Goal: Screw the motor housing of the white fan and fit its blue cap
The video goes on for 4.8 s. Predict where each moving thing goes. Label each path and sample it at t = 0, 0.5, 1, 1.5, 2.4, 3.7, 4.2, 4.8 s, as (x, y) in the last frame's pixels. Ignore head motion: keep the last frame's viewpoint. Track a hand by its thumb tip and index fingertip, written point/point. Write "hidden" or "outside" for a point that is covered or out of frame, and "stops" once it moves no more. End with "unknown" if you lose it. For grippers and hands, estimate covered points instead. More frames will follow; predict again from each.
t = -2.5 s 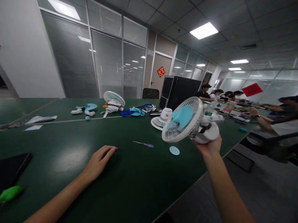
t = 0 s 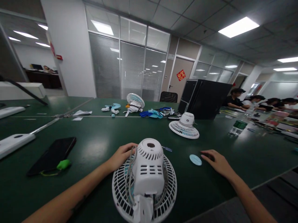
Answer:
left hand: (137, 151)/(140, 149) (138, 151)/(141, 149) (138, 151)/(141, 149) (137, 151)/(141, 148) (154, 166)/(155, 140) (155, 171)/(156, 142) (155, 171)/(156, 143) (155, 173)/(159, 150)
right hand: (201, 154)/(201, 153) (204, 155)/(201, 153) (200, 153)/(200, 154) (186, 151)/(184, 151) (152, 153)/(149, 155) (161, 163)/(157, 154) (161, 169)/(155, 160) (191, 156)/(190, 145)

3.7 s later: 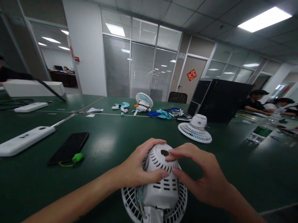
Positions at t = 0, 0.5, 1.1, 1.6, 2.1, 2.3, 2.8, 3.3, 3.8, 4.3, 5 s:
white fan head with blue blades: (157, 183) (158, 183) (157, 184) (160, 183) (159, 181) (159, 181) (162, 175) (163, 169) (164, 169) (162, 171) (164, 171)
round light blue cap: (209, 167) (209, 167) (209, 167) (206, 154) (171, 150) (164, 152) (166, 151) (166, 149) (165, 131) (149, 134) (151, 134)
screwdriver with purple handle: (175, 150) (175, 150) (175, 150) (175, 150) (175, 150) (175, 150) (175, 150) (175, 150) (175, 150) (175, 150) (183, 125)
left hand: (166, 175)/(167, 144) (166, 174)/(167, 145) (166, 176)/(170, 153) (167, 173)/(169, 151) (167, 175)/(160, 140) (169, 173)/(159, 139) (168, 176)/(162, 141) (170, 178)/(163, 142) (169, 178)/(157, 137) stops
right hand: (173, 166)/(169, 157) (172, 173)/(167, 162) (203, 162)/(202, 150) (199, 154)/(198, 147) (170, 167)/(164, 144) (162, 171)/(159, 148) (162, 154)/(157, 148) (170, 158)/(159, 149) (157, 129)/(165, 134) (164, 130)/(166, 134) (194, 121)/(192, 122)

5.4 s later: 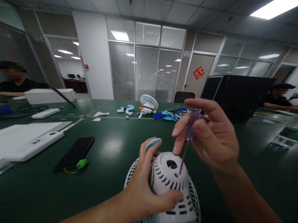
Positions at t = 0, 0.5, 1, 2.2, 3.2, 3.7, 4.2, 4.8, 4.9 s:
white fan head with blue blades: (168, 193) (164, 188) (164, 190) (165, 189) (184, 188) (184, 188) (176, 190) stops
round light blue cap: (154, 143) (154, 143) (154, 143) (154, 144) (133, 144) (147, 146) stops
screwdriver with purple handle: hidden hidden hidden (179, 144) hidden hidden (197, 143) (191, 142) (191, 141)
left hand: (179, 195)/(163, 142) (179, 199)/(162, 143) (179, 198)/(163, 143) (179, 198)/(164, 144) (137, 145)/(137, 141) (150, 151)/(161, 138) (174, 206)/(179, 179) (175, 206)/(183, 182) (174, 206)/(185, 182)
right hand: (194, 120)/(188, 102) (189, 127)/(183, 117) (183, 135)/(184, 120) (194, 133)/(181, 111) (187, 140)/(184, 114) (186, 136)/(184, 111) (181, 140)/(183, 115) (183, 133)/(180, 111) (184, 132)/(180, 110)

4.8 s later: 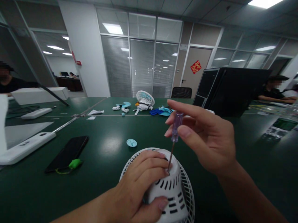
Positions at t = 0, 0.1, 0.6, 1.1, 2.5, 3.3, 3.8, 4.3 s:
white fan head with blue blades: (162, 190) (162, 190) (160, 192) (158, 193) (125, 213) (143, 197) (147, 195) (147, 195)
round light blue cap: (132, 143) (132, 143) (132, 143) (132, 143) (134, 143) (165, 150) (164, 160) (166, 161)
screwdriver with purple handle: (174, 139) (174, 138) (180, 140) (194, 129) hidden (180, 162) stops
left hand: (166, 203)/(174, 179) (165, 203)/(176, 179) (168, 204)/(178, 179) (166, 205)/(177, 178) (167, 208)/(171, 174) (169, 197)/(150, 141) (171, 212)/(153, 144) (172, 214)/(154, 144)
right hand: (172, 129)/(167, 104) (174, 127)/(167, 103) (169, 138)/(170, 109) (192, 113)/(201, 105) (131, 145)/(130, 141) (169, 163)/(152, 143) (169, 171)/(152, 156) (148, 156)/(164, 160)

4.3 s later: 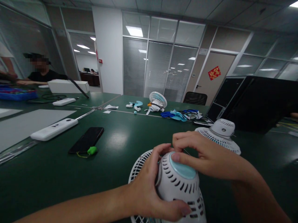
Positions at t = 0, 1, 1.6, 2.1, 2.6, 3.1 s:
left hand: (187, 220)/(170, 145) (188, 220)/(173, 149) (188, 222)/(174, 150) (190, 220)/(181, 154) (191, 220)/(182, 152) (190, 216)/(176, 147)
right hand: (168, 156)/(181, 164) (173, 167)/(192, 162) (191, 183)/(172, 165) (166, 161)/(188, 164) (191, 178)/(176, 162) (173, 177)/(167, 153)

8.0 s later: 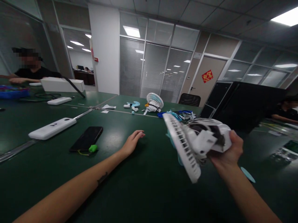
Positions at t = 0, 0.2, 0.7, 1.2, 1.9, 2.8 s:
white fan head with blue blades: hidden (164, 154) (158, 162) (159, 164) (164, 163) (158, 171)
left hand: (144, 133)/(145, 132) (136, 127)/(143, 127) (146, 137)/(148, 141) (160, 159)/(160, 133) (166, 152)/(159, 136) (171, 164)/(170, 140)

